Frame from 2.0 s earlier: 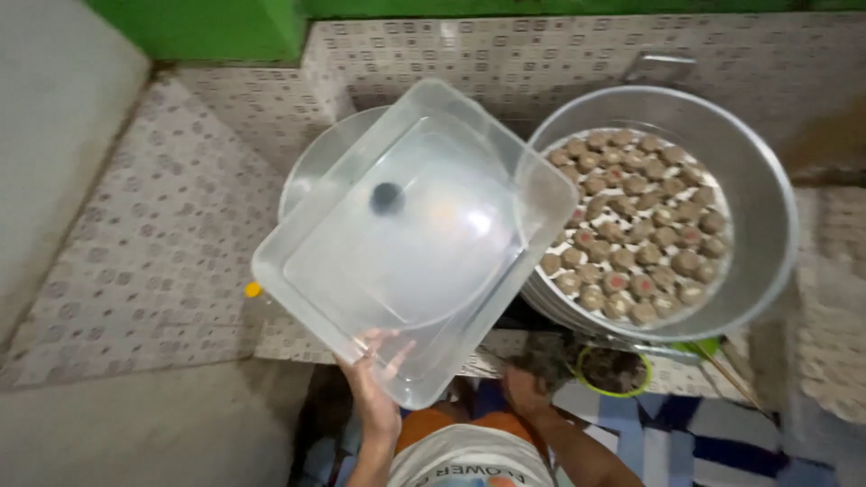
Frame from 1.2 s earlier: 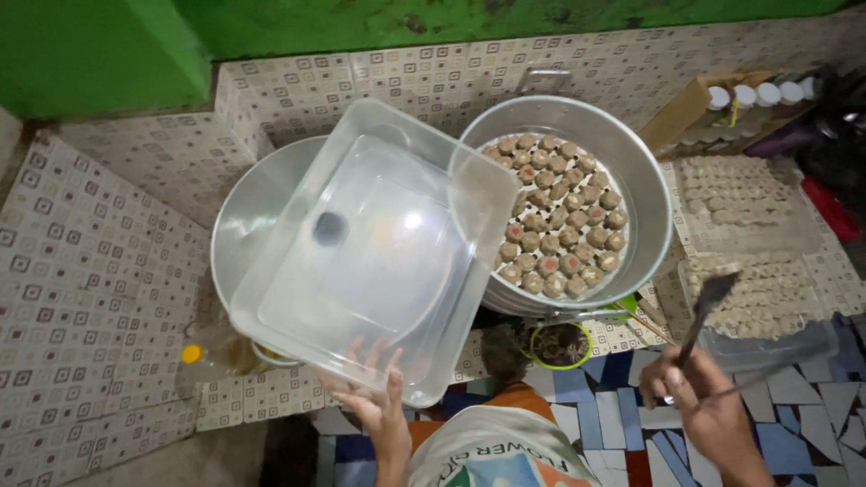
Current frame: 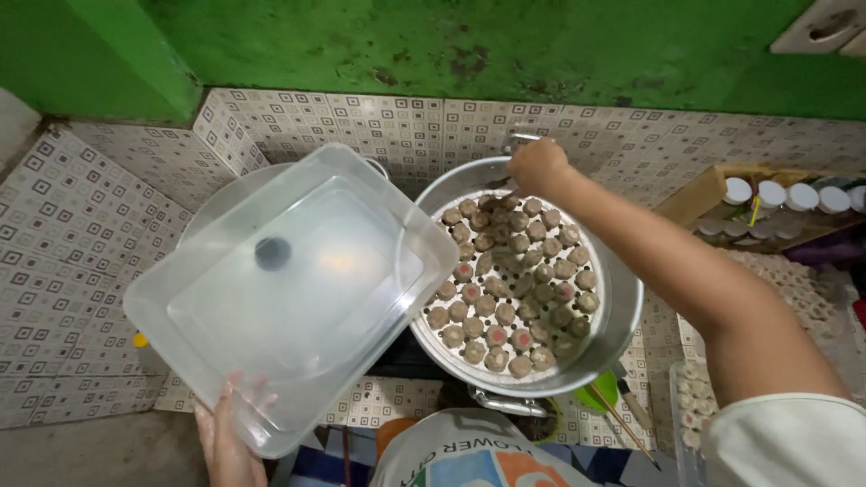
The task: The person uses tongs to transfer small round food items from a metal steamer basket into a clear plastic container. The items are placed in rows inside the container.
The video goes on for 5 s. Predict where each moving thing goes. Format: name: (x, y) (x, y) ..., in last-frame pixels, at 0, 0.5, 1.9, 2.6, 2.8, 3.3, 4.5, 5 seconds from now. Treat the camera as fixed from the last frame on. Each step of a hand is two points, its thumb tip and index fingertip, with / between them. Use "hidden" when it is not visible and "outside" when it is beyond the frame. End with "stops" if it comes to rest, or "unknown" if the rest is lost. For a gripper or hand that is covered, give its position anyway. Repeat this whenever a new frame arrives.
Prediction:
clear plastic container: (294, 298) (299, 303) (322, 314) (324, 300) (324, 299) (318, 316) (398, 312) (385, 310)
metal tongs: (514, 181) (523, 162) (255, 304) (554, 140) (578, 185) (537, 208) (466, 245) (312, 291)
small round dumpling: (510, 202) (493, 170) (186, 333) (217, 322) (215, 321) (203, 337) (276, 332) (269, 326)
small round dumpling: hidden hidden hidden hidden hidden (516, 217) (398, 254) (272, 310)
left hand: (226, 388)/(212, 374) (247, 401)/(215, 377) (271, 404)/(220, 380) (304, 418)/(274, 385) (300, 418)/(268, 382) (291, 424)/(255, 408) (388, 428)/(394, 415) (371, 408)/(331, 388)
right hand: (517, 189)/(537, 179) (551, 176)/(558, 171) (284, 317)/(270, 283) (563, 173)/(615, 128) (588, 211)/(605, 208) (550, 188)/(567, 205) (504, 271)/(499, 229) (341, 298)/(327, 268)

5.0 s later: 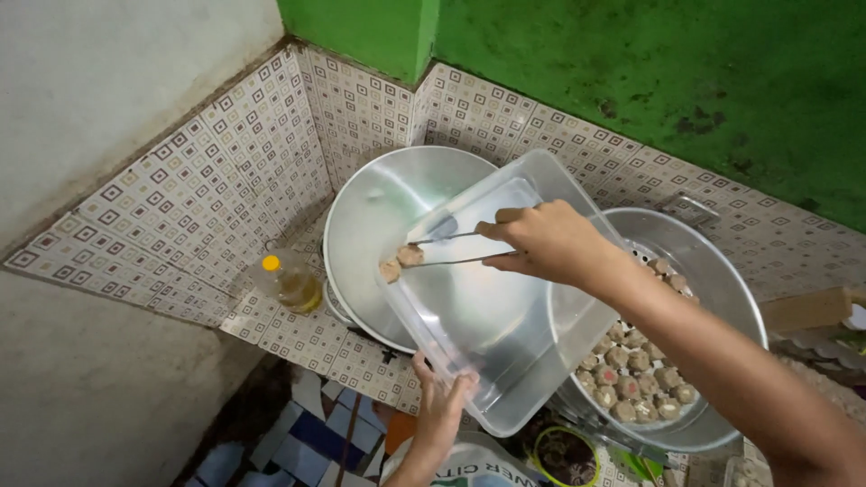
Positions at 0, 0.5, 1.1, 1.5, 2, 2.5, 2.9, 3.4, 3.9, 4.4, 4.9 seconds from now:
clear plastic container: (503, 291) (498, 293) (484, 263) (496, 266) (513, 274) (513, 280) (511, 277) (520, 277) (513, 281) (491, 284) (466, 280)
metal tongs: (463, 249) (518, 253) (729, 292) (680, 287) (708, 282) (780, 258) (548, 231) (493, 246) (495, 251) (592, 233) (763, 269)
small round dumpling: (390, 269) (389, 281) (390, 262) (399, 267) (411, 269) (404, 274) (393, 272) (389, 275) (386, 276) (375, 276) (364, 285)
small round dumpling: (410, 254) (410, 264) (402, 244) (411, 247) (424, 250) (418, 254) (412, 252) (410, 255) (404, 258) (391, 258) (373, 265)
small round dumpling: hidden hidden hidden hidden hidden (738, 221) (478, 221) (435, 237) (427, 244) (417, 245) (404, 251)
left hand: (472, 376)/(422, 347) (464, 377)/(434, 349) (449, 356)/(431, 326) (464, 355)/(438, 333) (478, 362)/(449, 340) (475, 367)/(443, 344) (473, 358)/(422, 336) (468, 360)/(415, 338) (460, 366)/(416, 335) (440, 370)/(387, 337) (426, 380)/(378, 349)
right hand: (492, 264)/(481, 233) (544, 276)/(539, 229) (723, 276)/(735, 292) (690, 269)/(697, 278) (713, 292)/(725, 290) (787, 283)/(780, 289) (575, 260)/(566, 241) (507, 271)/(517, 235) (507, 273)/(514, 252) (622, 275)/(615, 235) (775, 301)/(790, 289)

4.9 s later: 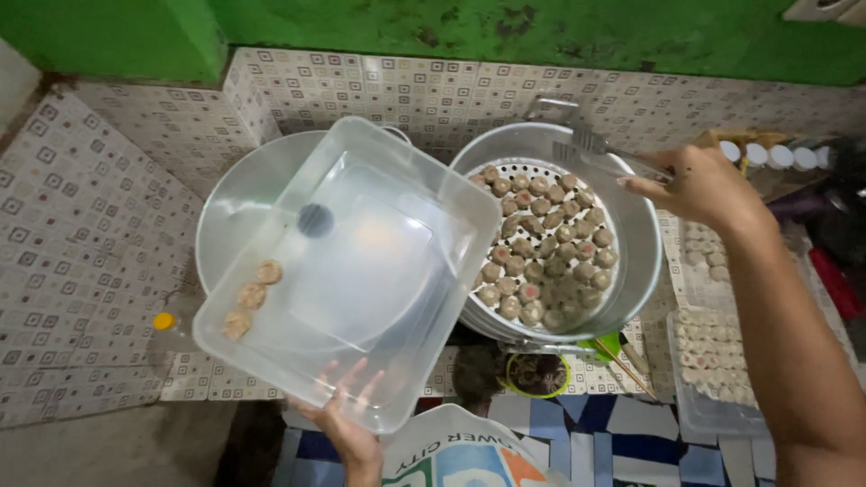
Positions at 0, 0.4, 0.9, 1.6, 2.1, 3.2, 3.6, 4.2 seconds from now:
clear plastic container: (349, 273) (337, 275) (355, 281) (379, 283) (375, 289) (346, 276) (359, 276) (379, 287)
metal tongs: (609, 158) (583, 180) (600, 187) (325, 255) (336, 269) (613, 197) (621, 193) (397, 200)
small round dumpling: (237, 325) (227, 327) (236, 333) (243, 335) (241, 339) (237, 334) (242, 339) (249, 342)
small round dumpling: (252, 295) (244, 297) (251, 304) (258, 308) (256, 311) (252, 306) (257, 308) (263, 313)
small round dumpling: (269, 272) (263, 272) (267, 280) (273, 283) (270, 286) (266, 280) (272, 281) (278, 287)
small round dumpling: hidden (566, 182) (477, 207) (275, 265) (267, 270) (282, 255) (287, 257) (292, 263)
small round dumpling: hidden hidden hidden hidden hidden (594, 200) (595, 188) (339, 200)
left hand: (337, 390)/(285, 378) (336, 387)/(279, 377) (356, 383)/(304, 377) (344, 396)/(307, 377) (352, 395)/(292, 385) (348, 391)/(307, 376) (357, 396)/(322, 371) (361, 398)/(312, 378)
right hand: (624, 186)/(638, 168) (594, 185)/(605, 182) (597, 182)/(620, 190) (336, 270)/(349, 239) (356, 281)/(360, 271) (616, 208)/(637, 210) (634, 201)/(645, 206) (430, 226)/(417, 207)

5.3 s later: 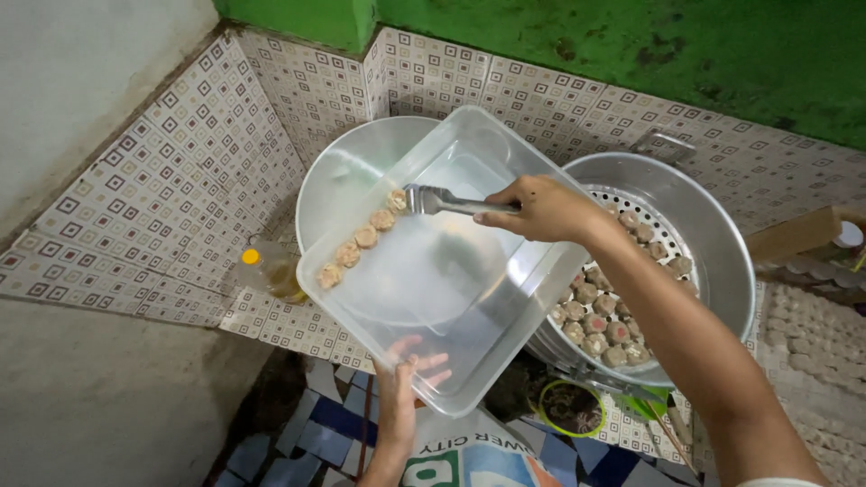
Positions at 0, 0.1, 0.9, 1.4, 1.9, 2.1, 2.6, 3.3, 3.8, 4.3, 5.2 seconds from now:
clear plastic container: (449, 261) (453, 257) (454, 253) (429, 248) (420, 242) (421, 246) (445, 249) (455, 260) (445, 262) (424, 248) (416, 245)
metal tongs: (459, 204) (459, 193) (446, 206) (714, 152) (697, 253) (672, 250) (733, 176) (464, 184) (445, 183) (734, 174) (674, 266)
small round dumpling: (330, 276) (331, 275) (332, 272) (324, 273) (322, 268) (321, 268) (330, 268) (328, 272) (322, 278) (320, 272) (314, 268)
small round dumpling: (348, 254) (349, 254) (349, 252) (341, 254) (340, 249) (338, 249) (347, 249) (346, 253) (341, 257) (337, 253) (331, 250)
small round dumpling: (383, 219) (384, 217) (380, 217) (374, 219) (373, 215) (372, 216) (380, 215) (379, 220) (372, 224) (370, 219) (364, 216)
small round dumpling: hidden hidden hidden hidden (659, 247) (657, 250) (665, 141) (424, 197) (405, 189) (403, 186) (396, 183)
left hand: (410, 354)/(415, 338) (412, 354)/(414, 337) (418, 353)/(413, 334) (403, 354)/(407, 336) (395, 347)/(396, 326) (390, 350)/(392, 329) (415, 351)/(412, 331) (412, 347)/(394, 325) (404, 353)/(374, 326) (389, 352)/(398, 336) (379, 349)/(385, 329)
right hand: (478, 218)/(481, 219) (472, 212)/(473, 211) (461, 221)/(464, 225) (712, 194)/(729, 164) (710, 267)/(732, 259) (692, 260)/(717, 258) (746, 216)/(766, 181) (487, 207)/(485, 164) (471, 202)/(470, 163) (738, 211)/(755, 177) (685, 274)/(703, 278)

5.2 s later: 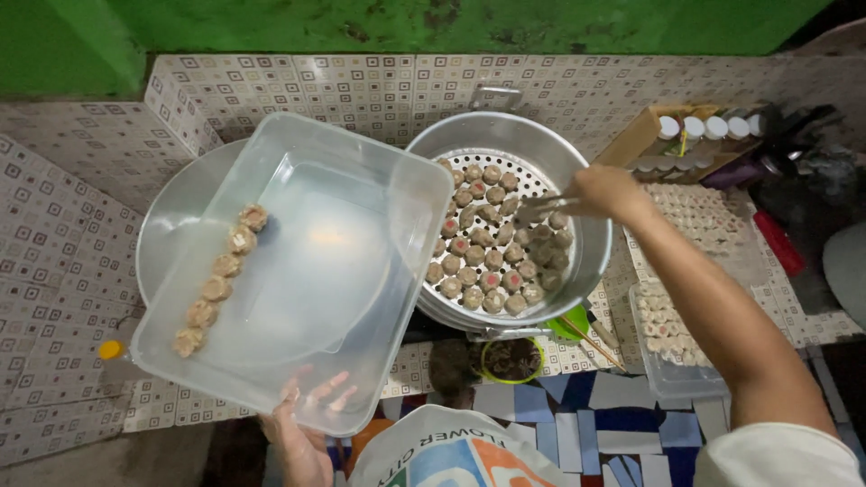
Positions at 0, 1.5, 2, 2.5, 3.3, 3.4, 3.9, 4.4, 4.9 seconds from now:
clear plastic container: (298, 273) (327, 279) (302, 276) (297, 267) (321, 276) (325, 273) (331, 285) stops
metal tongs: (547, 204) (329, 196) (557, 108) (559, 201) (568, 129) (488, 145) (331, 163) (333, 160) (328, 177)
small round dumpling: (528, 214) (282, 193) (277, 191) (273, 186) (287, 191) (288, 188) (286, 196) (286, 198) (281, 194)
small round dumpling: hidden hidden (537, 209) (542, 207) (480, 106) (397, 139) (282, 184) (288, 169) (270, 186)
left hand: (293, 393)/(298, 368) (306, 391)/(305, 369) (290, 394)/(310, 369) (284, 387)/(304, 363) (302, 393)/(316, 368) (306, 394)/(321, 368) (300, 404)/(301, 380) (309, 403)/(284, 373) (310, 396)/(288, 375)
right hand: (557, 208)/(573, 206) (357, 203)/(343, 174) (563, 135)/(583, 107) (574, 209)/(587, 201) (586, 163)/(585, 135) (521, 176)/(509, 140) (351, 176)/(356, 168) (351, 166)/(368, 158) (358, 190)/(352, 169)

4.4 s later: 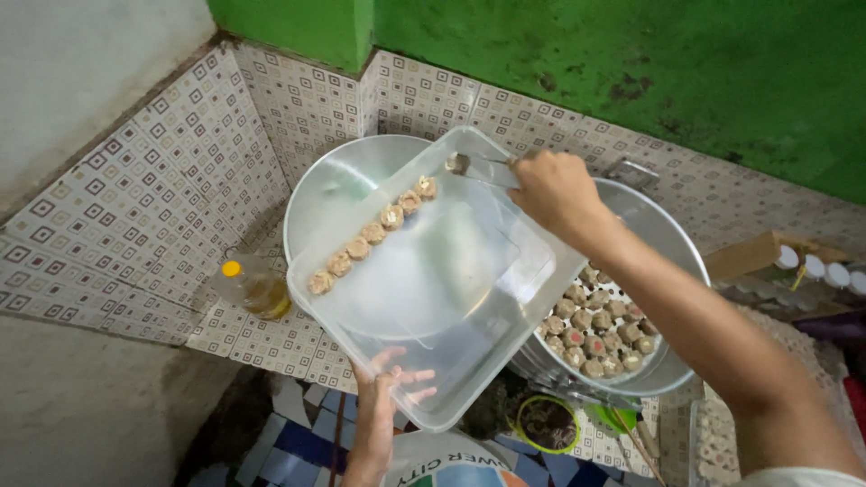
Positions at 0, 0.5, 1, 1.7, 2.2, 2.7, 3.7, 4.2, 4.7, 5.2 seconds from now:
clear plastic container: (444, 276) (443, 272) (416, 267) (399, 253) (420, 261) (438, 270) (421, 265) (393, 251) (397, 246) (431, 259)
metal tongs: (487, 169) (482, 181) (747, 169) (670, 294) (643, 192) (475, 157) (660, 156) (666, 273) (691, 256) (488, 249)
small round dumpling: (319, 283) (319, 279) (314, 278) (305, 268) (307, 272) (313, 277) (303, 273) (297, 262) (296, 260) (299, 272)
small round dumpling: (338, 264) (339, 261) (332, 260) (323, 252) (326, 256) (332, 259) (322, 255) (317, 246) (315, 243) (320, 253)
small round dumpling: (357, 248) (357, 244) (351, 244) (340, 235) (344, 239) (350, 244) (342, 238) (335, 231) (334, 227) (339, 238)
small round dumpling: (374, 233) (372, 228) (366, 229) (357, 220) (360, 224) (367, 228) (359, 224) (352, 216) (350, 212) (356, 223)
small round dumpling: (391, 216) (391, 212) (386, 212) (375, 204) (380, 209) (385, 213) (378, 208) (371, 201) (370, 197) (374, 208)
small round dumpling: (409, 202) (408, 198) (404, 198) (394, 191) (397, 194) (401, 200) (396, 194) (389, 187) (388, 183) (390, 194)
small round dumpling: (426, 187) (425, 182) (422, 183) (412, 175) (414, 178) (418, 186) (413, 180) (406, 174) (406, 169) (406, 180)
small round dumpling: (456, 164) (440, 172) (437, 171) (425, 164) (428, 167) (433, 174) (429, 168) (421, 162) (419, 157) (422, 168)
small round dumpling: hidden hidden (685, 297) (668, 292) (589, 173) (459, 164) (445, 156) (437, 151) (436, 145) (436, 155)
small round dumpling: (647, 278) (647, 278) (647, 278) (647, 278) (647, 278) (647, 278) (647, 278) (638, 273) (663, 246) (415, 239)
left hand: (392, 367)/(372, 334) (395, 361)/(374, 337) (377, 369)/(390, 349) (351, 357)/(374, 338) (368, 363)/(385, 345) (382, 363)/(382, 342) (367, 360)/(378, 341) (344, 344)/(366, 331) (343, 348)/(365, 335) (375, 354)/(339, 324)
right hand: (502, 179)/(516, 178) (505, 201)/(502, 183) (742, 209)/(764, 173) (701, 307)/(706, 302) (672, 227)/(675, 187) (497, 137)/(502, 136) (658, 194)/(692, 161) (665, 272)/(696, 283) (694, 269)/(708, 271) (526, 282)/(511, 239)

